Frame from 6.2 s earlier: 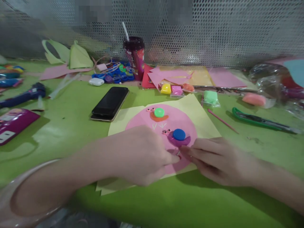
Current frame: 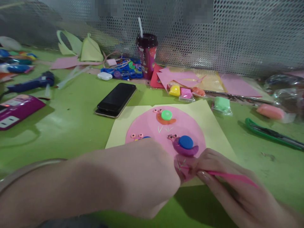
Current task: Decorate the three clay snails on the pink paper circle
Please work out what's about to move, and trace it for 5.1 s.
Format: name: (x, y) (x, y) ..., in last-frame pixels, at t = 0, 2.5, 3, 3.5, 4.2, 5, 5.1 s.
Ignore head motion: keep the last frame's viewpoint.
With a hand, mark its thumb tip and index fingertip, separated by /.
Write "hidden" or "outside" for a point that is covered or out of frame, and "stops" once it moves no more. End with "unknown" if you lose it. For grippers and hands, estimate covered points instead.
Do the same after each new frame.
pink plastic sculpting tool: (221, 175) (245, 168) (248, 163) (248, 159) (235, 168) (204, 154) (204, 154)
right hand: (205, 174)/(189, 175) (216, 163)/(201, 163) (219, 160)/(205, 161) (219, 154)/(208, 156) (230, 168)/(212, 158) (212, 159)/(202, 150) (210, 159)/(200, 151)

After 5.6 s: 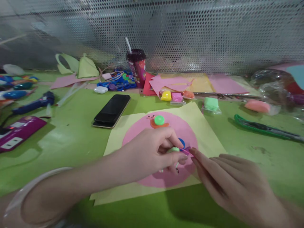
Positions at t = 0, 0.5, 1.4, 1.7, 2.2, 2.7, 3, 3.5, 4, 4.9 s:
pink plastic sculpting tool: (189, 153) (200, 150) (221, 124) (232, 133) stops
yellow paper with pink circle and clay snails: (160, 148) (160, 148) (160, 148) (160, 148) (160, 148) (160, 148) (162, 148) (173, 174) (177, 178) (177, 178)
small lump of light green clay: (175, 149) (169, 140) hidden hidden hidden hidden hidden hidden hidden hidden
left hand: (188, 155)/(181, 153) (182, 145)/(183, 143) (163, 116)/(165, 120) (177, 148)/(195, 144) (180, 162)/(206, 158) (145, 113)/(150, 111) (146, 115)/(152, 113) (151, 129)/(156, 118) (152, 134)/(157, 121) (153, 134)/(157, 123)
right hand: (198, 165)/(190, 154) (206, 158)/(197, 152) (232, 121)/(239, 133) (212, 153)/(205, 145) (212, 154)/(209, 158) unknown

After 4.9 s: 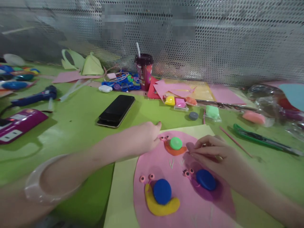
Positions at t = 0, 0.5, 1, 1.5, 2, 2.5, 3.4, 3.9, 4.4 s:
right hand: (192, 150)/(189, 157) (197, 155)/(193, 161) (199, 165)/(187, 157) (198, 172)/(187, 163) (201, 156)/(189, 151) (203, 194)/(176, 170) (190, 198)/(166, 172) (190, 198)/(160, 165) (194, 182)/(170, 164)

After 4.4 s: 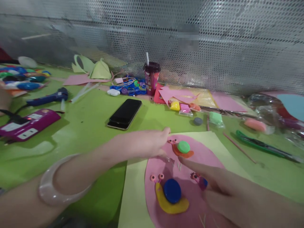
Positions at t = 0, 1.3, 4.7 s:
left hand: (172, 161)/(167, 135) (178, 161)/(172, 137) (187, 137)/(190, 113)
right hand: (202, 185)/(178, 166) (188, 189)/(175, 173) (183, 129)/(177, 137)

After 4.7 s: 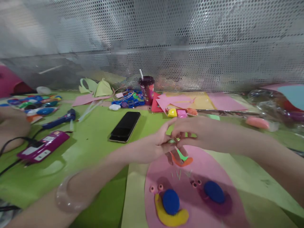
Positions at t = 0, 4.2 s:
left hand: (181, 145)/(183, 120) (168, 142)/(166, 146)

